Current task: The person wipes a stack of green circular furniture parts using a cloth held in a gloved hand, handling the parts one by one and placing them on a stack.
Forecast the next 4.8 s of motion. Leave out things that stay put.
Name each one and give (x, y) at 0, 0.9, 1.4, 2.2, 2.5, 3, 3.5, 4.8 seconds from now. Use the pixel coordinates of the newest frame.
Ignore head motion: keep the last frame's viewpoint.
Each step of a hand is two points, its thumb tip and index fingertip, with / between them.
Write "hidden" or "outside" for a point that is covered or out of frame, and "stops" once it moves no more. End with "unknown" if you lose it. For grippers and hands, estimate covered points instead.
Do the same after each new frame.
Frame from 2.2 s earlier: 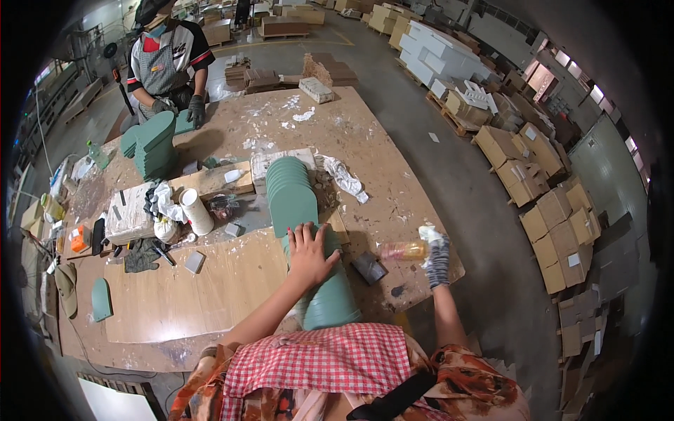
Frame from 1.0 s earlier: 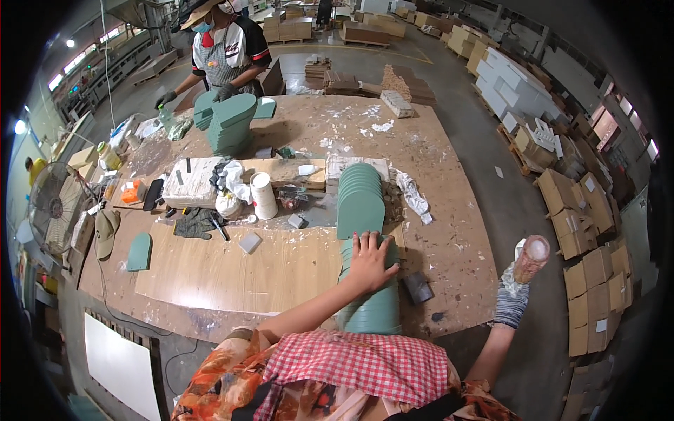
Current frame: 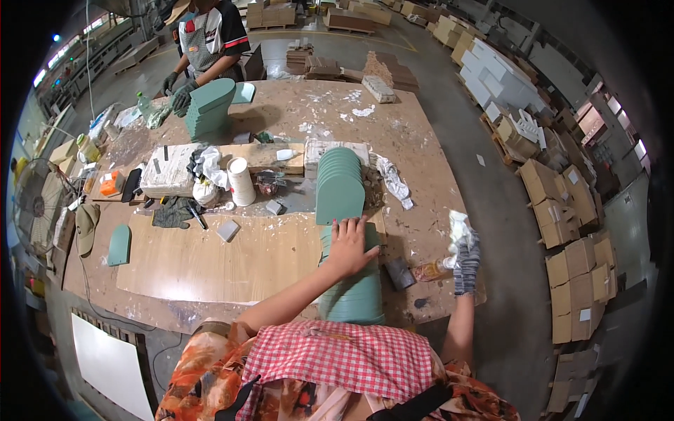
white wiping cloth: (459, 228) (345, 216) (345, 214) (346, 211) (343, 212) (377, 173) (329, 178) (328, 175)
bunch of green rounded panels: (340, 199) (340, 199) (346, 189) (344, 186) (340, 189) (343, 194) (336, 194) (335, 190)
left hand: (375, 248)/(362, 217) (341, 200)/(328, 161) (334, 193)/(340, 163) (333, 201)/(336, 170) (339, 206)/(317, 173) (343, 215)/(322, 182) (336, 206)/(325, 187) (336, 205)/(324, 186)
right hand: (462, 238)/(463, 233) (348, 221)/(348, 210) (350, 220)/(349, 208) (350, 216)/(349, 206) (348, 215)/(347, 207) (381, 183)/(380, 174) (323, 194)/(324, 180) (326, 191)/(325, 178)

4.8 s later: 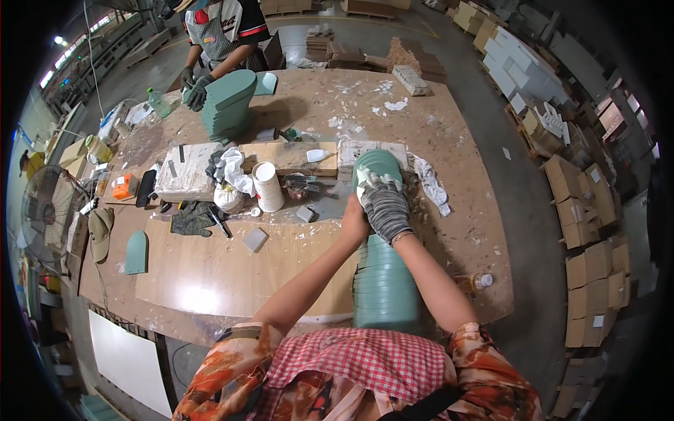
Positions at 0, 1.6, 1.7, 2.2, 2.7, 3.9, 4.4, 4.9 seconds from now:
white wiping cloth: (369, 181) (385, 178) (373, 183) (352, 192) (408, 182) (425, 192) (379, 193) (386, 191)
bunch of green rounded panels: (379, 202) (369, 210) (395, 207) (389, 206) (382, 209) (396, 211) (369, 214) (374, 212)
left hand: (376, 212)/(363, 192) (369, 230)/(352, 202) (367, 229)/(355, 203) (364, 234)/(359, 208) (364, 227)/(362, 203) (368, 227)/(369, 204) (347, 229)/(348, 207) (366, 226)/(363, 196)
right hand: (366, 199)/(365, 183) (371, 191)/(381, 171) (356, 201)/(363, 179) (340, 215)/(348, 192) (398, 190)/(410, 174) (422, 195)/(417, 187) (384, 214)/(381, 192) (387, 201)/(395, 184)

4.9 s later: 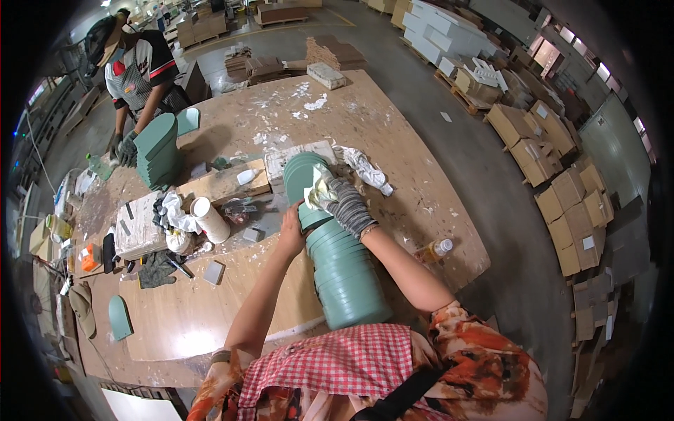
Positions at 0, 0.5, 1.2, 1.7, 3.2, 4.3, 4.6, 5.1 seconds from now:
white wiping cloth: (318, 189) (305, 204) (322, 184) (314, 201) (336, 190) (347, 188) (336, 189) (298, 206)
left hand: (313, 229)/(299, 201) (311, 229)/(298, 203) (309, 227)/(300, 203) (308, 228)/(302, 202) (308, 228)/(299, 204) (309, 229)/(302, 204) (303, 228)/(297, 203) (299, 230)/(291, 205)
right hand: (321, 199)/(325, 180) (315, 213)/(314, 209) (320, 187)/(328, 185) (322, 208)/(321, 201) (342, 193)/(344, 192) (350, 195)/(350, 192) (343, 195)/(339, 194) (306, 215)/(307, 208)

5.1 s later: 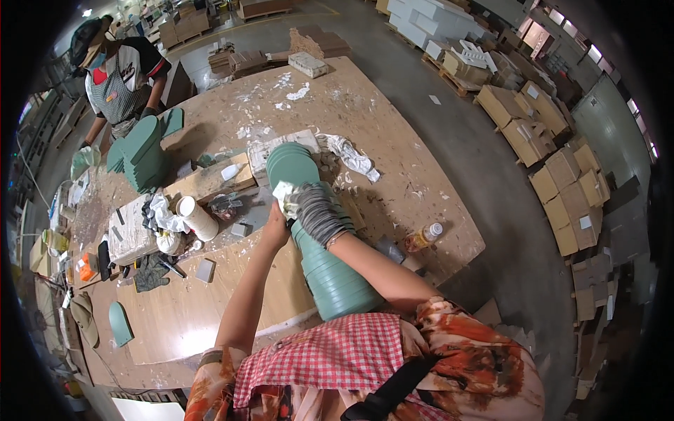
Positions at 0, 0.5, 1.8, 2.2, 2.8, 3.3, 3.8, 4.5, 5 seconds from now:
white wiping cloth: (286, 198) (335, 188) (332, 176) (293, 183) (288, 193) (291, 191) (296, 190) (283, 205) (301, 197)
bunch of green rounded panels: (312, 200) (307, 202) (311, 201) (301, 204) (307, 198) (316, 197) (327, 192) (328, 185) (319, 189)
left hand: (290, 222)/(280, 197) (293, 223)/(283, 198) (294, 223)/(286, 195) (289, 224)/(282, 197) (298, 219)/(289, 199) (303, 224)/(289, 208) (300, 224)/(290, 214) stops
right hand: (294, 206)/(296, 199) (335, 192)/(333, 188) (328, 178)/(322, 174) (293, 194)/(292, 178) (287, 202)/(284, 183) (293, 201)/(291, 186) (284, 209)/(283, 198) (285, 208)/(283, 195) (285, 220)/(285, 208)

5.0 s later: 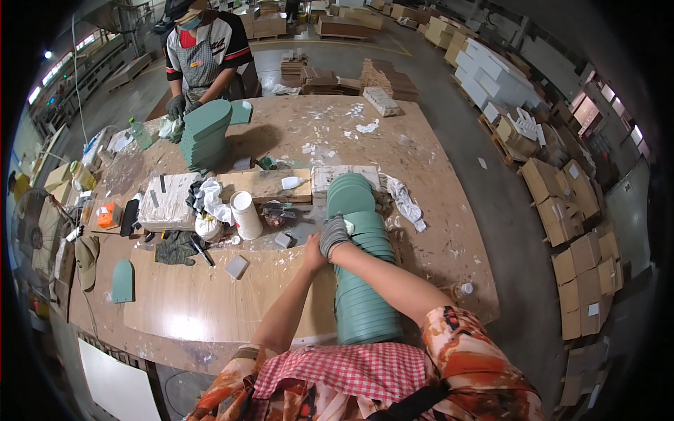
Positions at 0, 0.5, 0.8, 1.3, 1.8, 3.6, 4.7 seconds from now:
white wiping cloth: (345, 225) (331, 218) (363, 204) (354, 202) (335, 213) (393, 224) (398, 231)
bunch of green rounded panels: (363, 223) (363, 221) (344, 227) (343, 226) (360, 223) (361, 220) (350, 234)
left hand: (333, 249)/(331, 236) (328, 254)/(325, 235) (325, 256)/(324, 232) (331, 247)/(331, 220) (325, 249)/(330, 225) (338, 244)/(340, 218) (329, 254)/(329, 225)
right hand: (325, 243)/(327, 231) (335, 224)/(335, 210) (362, 212)/(363, 199) (351, 214)/(349, 208) (332, 214)/(339, 202) (395, 222)/(389, 218) (404, 247)/(403, 240)

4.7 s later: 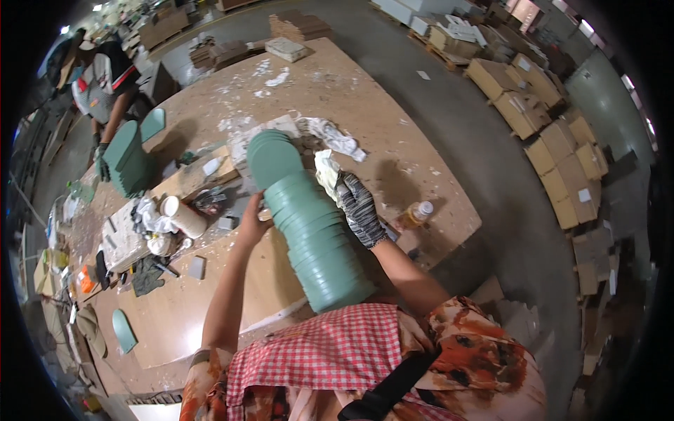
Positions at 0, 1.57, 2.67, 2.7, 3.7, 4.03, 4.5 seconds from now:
white wiping cloth: (327, 172) (423, 194) (431, 192) (429, 189) (268, 194) (277, 181) (268, 199)
bunch of green rounded panels: (290, 192) (296, 186) (295, 190) (294, 190) (304, 182) (289, 198) (306, 183)
right hand: (339, 186)/(337, 179) (428, 189)/(422, 187) (436, 191)/(436, 181) (430, 192)/(429, 182) (273, 211)/(269, 200) (284, 185)/(274, 177) (271, 205)/(271, 199)

